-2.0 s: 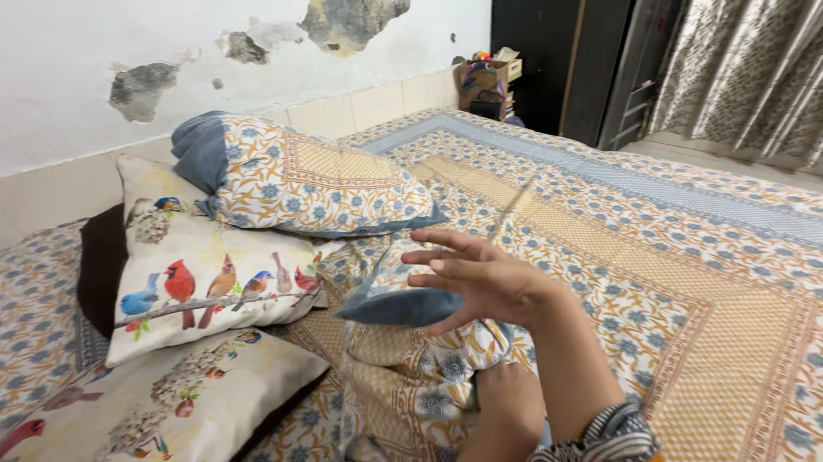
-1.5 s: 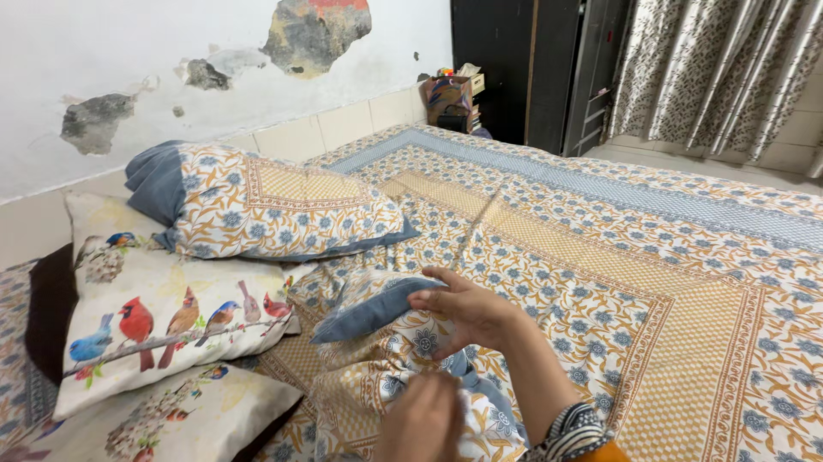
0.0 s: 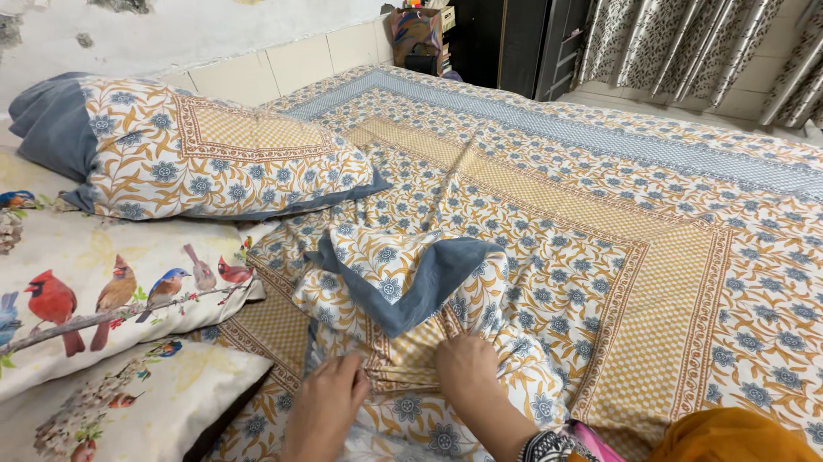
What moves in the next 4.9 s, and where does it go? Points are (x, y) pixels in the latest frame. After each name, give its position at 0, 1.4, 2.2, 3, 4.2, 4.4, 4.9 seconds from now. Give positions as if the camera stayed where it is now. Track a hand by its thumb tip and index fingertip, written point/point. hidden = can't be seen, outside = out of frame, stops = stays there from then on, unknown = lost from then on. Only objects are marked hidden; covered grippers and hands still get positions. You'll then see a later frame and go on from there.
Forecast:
floral pillowcase with blue border: (418, 340) (407, 329) (412, 341) (398, 313) (326, 276) (301, 301) (285, 310)
pink and maroon striped pillow: hidden hidden hidden (405, 420) (286, 388) (254, 422) (256, 453)
left hand: (362, 375)/(354, 364) (347, 357)/(335, 307) (318, 371)/(311, 376) (344, 327)/(316, 317) (254, 281)/(251, 279) (190, 324)/(189, 321) (188, 384)/(184, 379)
right hand: (452, 361)/(453, 364) (447, 370)/(450, 367) (458, 360)/(458, 354) (439, 355)/(441, 330) (302, 310)/(287, 273) (267, 356)/(246, 317) (278, 389)/(268, 344)

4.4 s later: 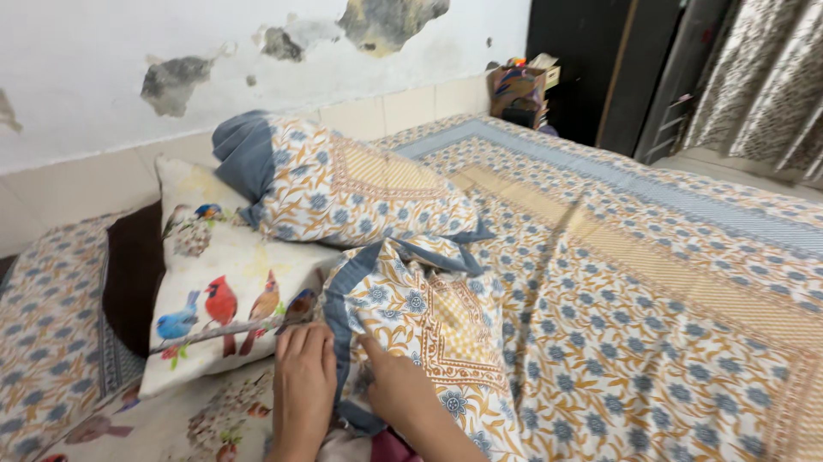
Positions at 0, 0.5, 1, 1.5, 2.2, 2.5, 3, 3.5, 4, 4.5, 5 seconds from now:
floral pillowcase with blue border: (424, 334) (406, 339) (386, 332) (393, 342) (394, 346) (395, 350) (396, 344) (530, 303) (554, 305) (633, 343) (626, 350)
pink and maroon striped pillow: (370, 449) outside outside outside outside outside outside (518, 443) (582, 437) outside outside
left hand: (330, 338)/(328, 335) (321, 396)/(316, 390) (300, 386)/(299, 382) (329, 421)/(331, 423) (298, 397)/(295, 386) (302, 426)/(301, 416) (320, 437)/(298, 414) (529, 343)/(476, 282) (557, 325)/(512, 276) (578, 332)/(553, 289) (556, 384)/(532, 362)
right hand: (383, 382)/(366, 338) (386, 418)/(380, 368) (331, 378)/(357, 311) (360, 405)/(353, 380) (350, 430)/(360, 410) (363, 440)/(366, 429) (393, 436)/(386, 420) (572, 334)/(546, 326) (637, 289)/(620, 284) (727, 292)/(711, 290) (778, 333)/(733, 315)

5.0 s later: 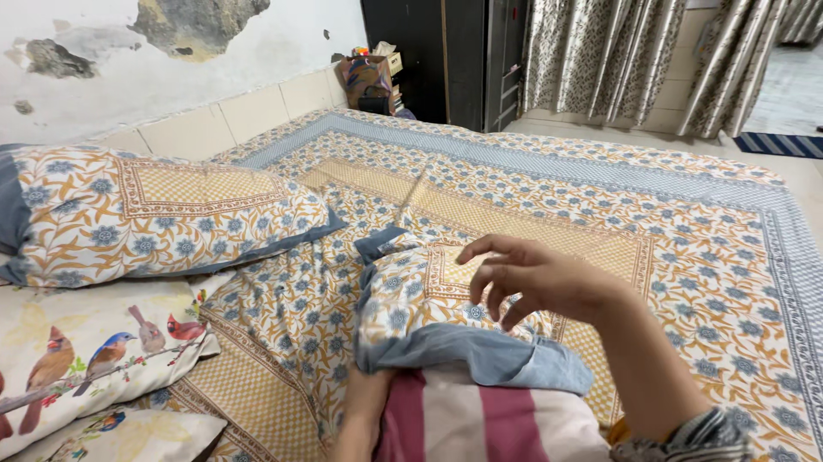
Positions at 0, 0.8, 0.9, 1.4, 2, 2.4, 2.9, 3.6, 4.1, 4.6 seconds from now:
floral pillowcase with blue border: (450, 308) (342, 339) (340, 358) (337, 365) (356, 394) (353, 368) (314, 393) (309, 335) (304, 345) (311, 336)
pink and maroon striped pillow: (482, 421) outside outside outside outside outside hidden hidden hidden hidden
left hand: (397, 356)/(383, 343) (302, 394)/(306, 372) outside/(320, 440) outside/(409, 443) outside/(271, 439) (240, 415)/(244, 417) outside (320, 333)/(315, 323) (307, 414)/(301, 407) (364, 311)/(366, 300)
right hand: (485, 267)/(468, 261) (429, 279)/(391, 283) (434, 273)/(391, 278) (418, 311)/(383, 291) (342, 345)/(313, 346) (309, 390)/(310, 365) (329, 366)/(360, 324) (344, 309)/(346, 252) (383, 294)/(405, 253) (403, 280)/(396, 250)

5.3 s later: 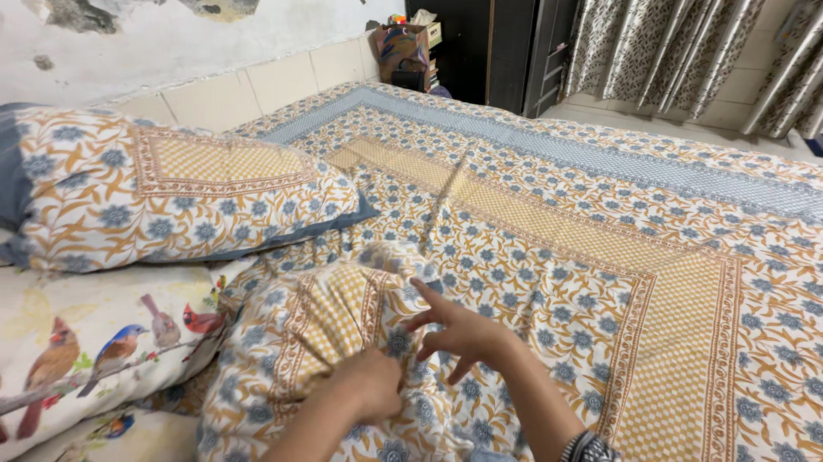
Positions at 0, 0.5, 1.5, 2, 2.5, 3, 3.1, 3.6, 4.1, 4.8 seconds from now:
floral pillowcase with blue border: (334, 359) (351, 360) (331, 373) (343, 369) (337, 371) (338, 373) (335, 367) (344, 360) (350, 361) (350, 365)
left hand: (389, 399)/(388, 393) (391, 345)/(394, 331) (346, 387)/(350, 353) (331, 387)/(327, 384) (346, 418)/(341, 410) (255, 377)/(261, 367) (256, 367)/(261, 361) (254, 365)/(254, 359) (259, 395)/(259, 391) (267, 391)/(281, 370)
right hand: (429, 351)/(423, 278) (427, 346)/(409, 291) (383, 370)/(373, 320) (411, 398)/(397, 376) (344, 355)/(351, 315) (336, 365)/(332, 342) (345, 364)/(341, 336) (362, 353)/(361, 345) (366, 358)/(368, 358) (368, 365)/(366, 374)

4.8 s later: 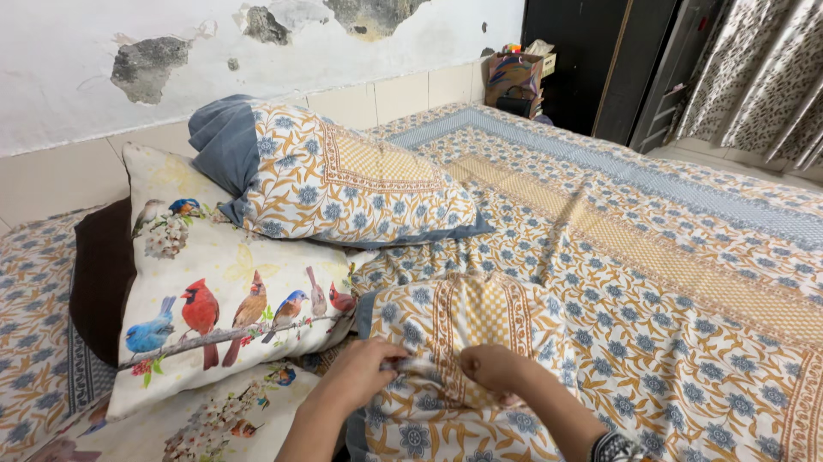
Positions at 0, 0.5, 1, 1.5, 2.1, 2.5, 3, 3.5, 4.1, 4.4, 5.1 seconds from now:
floral pillowcase with blue border: (463, 366) (470, 369) (467, 373) (458, 395) (454, 378) (448, 382) (454, 384) (456, 360) (446, 350) (442, 350) (451, 356)
left hand: (394, 371)/(405, 354) (392, 349)/(386, 347) (413, 373)/(407, 381) (417, 434)/(408, 446) (404, 338)/(402, 329) (402, 378)/(399, 378) (421, 385)/(401, 381) (431, 372)/(428, 365) (519, 357)/(512, 361) (510, 422)/(505, 422) (520, 362)/(514, 348)
right hand: (472, 371)/(469, 379) (473, 356)/(472, 338) (483, 370)/(477, 342) (493, 403)/(497, 410) (470, 413)/(458, 347) (451, 394)/(476, 328) (432, 331)/(468, 280) (480, 311)/(492, 275) (572, 320)/(554, 269) (600, 332)/(598, 282) (624, 301)/(621, 278)

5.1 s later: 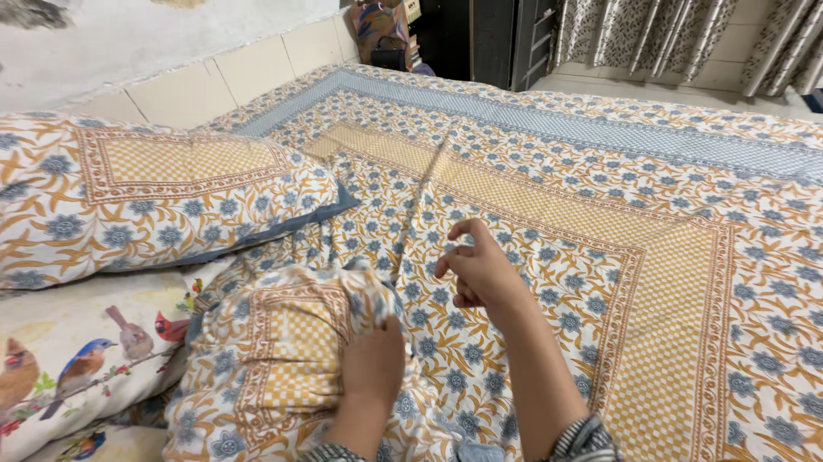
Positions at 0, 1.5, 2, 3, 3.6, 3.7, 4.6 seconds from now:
floral pillowcase with blue border: (296, 366) (305, 376) (308, 380) (314, 359) (281, 371) (281, 371) (333, 365)
left hand: (390, 343)/(385, 330) (325, 402)/(321, 401) (225, 396)/(227, 373) (336, 367)/(328, 344) (198, 327)/(206, 313) (129, 315)/(142, 301) (223, 418)/(244, 406)
right hand: (452, 263)/(451, 239) (342, 341)/(362, 280) (341, 361)/(329, 338) (355, 359)/(359, 361) (334, 290)/(324, 292) (326, 276)/(307, 280) (282, 295)/(267, 284)

